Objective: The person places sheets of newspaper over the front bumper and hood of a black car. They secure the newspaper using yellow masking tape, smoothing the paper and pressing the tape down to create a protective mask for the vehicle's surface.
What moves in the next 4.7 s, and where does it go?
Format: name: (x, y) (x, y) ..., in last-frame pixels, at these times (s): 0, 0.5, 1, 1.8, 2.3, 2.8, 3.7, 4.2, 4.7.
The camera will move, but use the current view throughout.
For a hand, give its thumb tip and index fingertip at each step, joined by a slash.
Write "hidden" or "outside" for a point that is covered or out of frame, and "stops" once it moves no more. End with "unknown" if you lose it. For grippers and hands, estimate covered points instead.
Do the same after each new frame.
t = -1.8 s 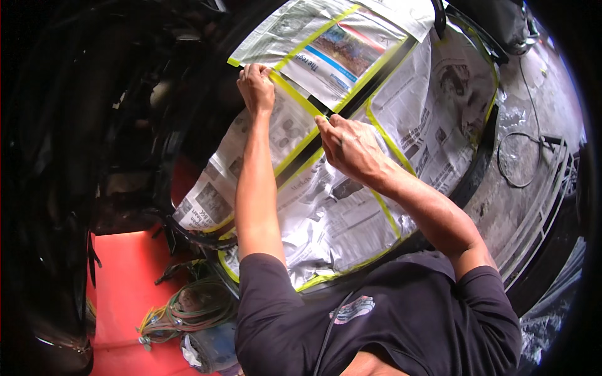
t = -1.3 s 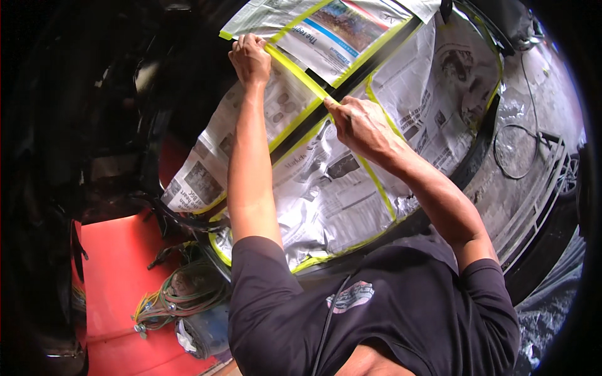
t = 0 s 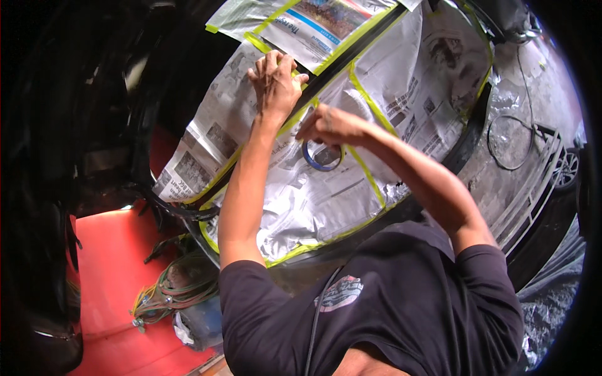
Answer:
roll of yellow masking tape with blue core: (323, 152) (337, 111) (345, 55) (334, 62) (335, 61) (377, 50) (377, 104) (334, 101) (329, 105)
left hand: (305, 77)/(293, 69) (319, 108)/(319, 108) (305, 83)/(304, 92) (306, 81)/(295, 90) (308, 73)/(301, 81) (310, 71)/(300, 79) (334, 108)/(329, 103) (300, 75)/(300, 79) (252, 33)/(249, 36)
right hand: (305, 134)/(297, 136) (344, 113)/(327, 99) (345, 63)/(327, 66) (331, 68)/(329, 67) (333, 66)/(330, 65) (358, 43)/(347, 39) (386, 113)/(373, 90) (347, 118)/(336, 91) (336, 103)/(326, 93)

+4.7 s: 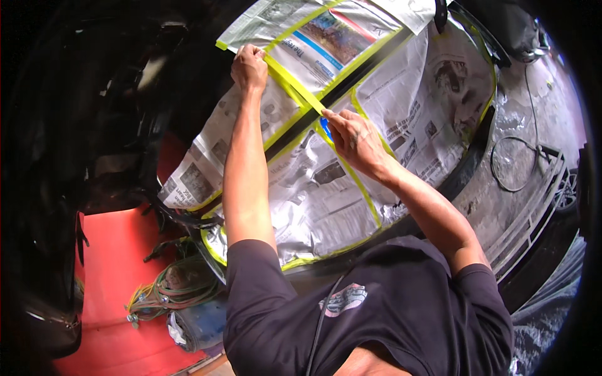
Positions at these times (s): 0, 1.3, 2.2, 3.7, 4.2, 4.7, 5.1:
roll of yellow masking tape with blue core: (330, 129) (332, 153) (329, 134) (359, 149) (307, 211) (245, 230) (239, 201)
left hand: (261, 50)/(259, 53) (297, 90)/(276, 75) (283, 77)/(280, 80) (283, 110)/(270, 100) (297, 211)/(283, 195) (250, 242)/(247, 243) (188, 250)/(184, 247)
right hand: (336, 127)/(327, 117) (332, 147)/(323, 137) (326, 129)/(322, 125) (363, 138)/(350, 127) (308, 202)/(308, 210) (257, 231)/(257, 226) (233, 202)/(230, 187)

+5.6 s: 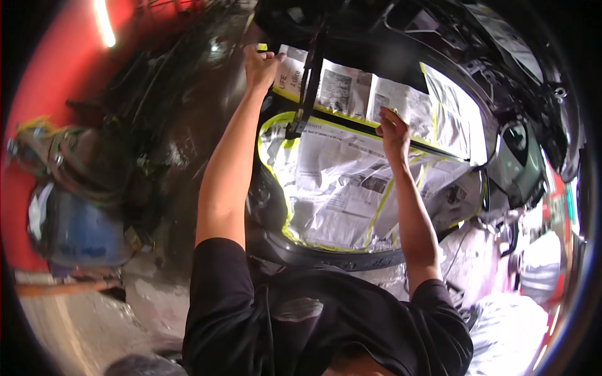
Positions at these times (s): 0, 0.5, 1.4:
roll of yellow masking tape with blue core: (390, 118) (390, 100) (335, 64)
short piece of yellow masking tape: (262, 47) (273, 55) (301, 60)
left hand: (282, 56)/(260, 48) (284, 63)/(272, 54) (292, 56)/(292, 59)
right hand: (383, 120)/(380, 110) (372, 103)/(370, 90) (313, 88)/(308, 71)

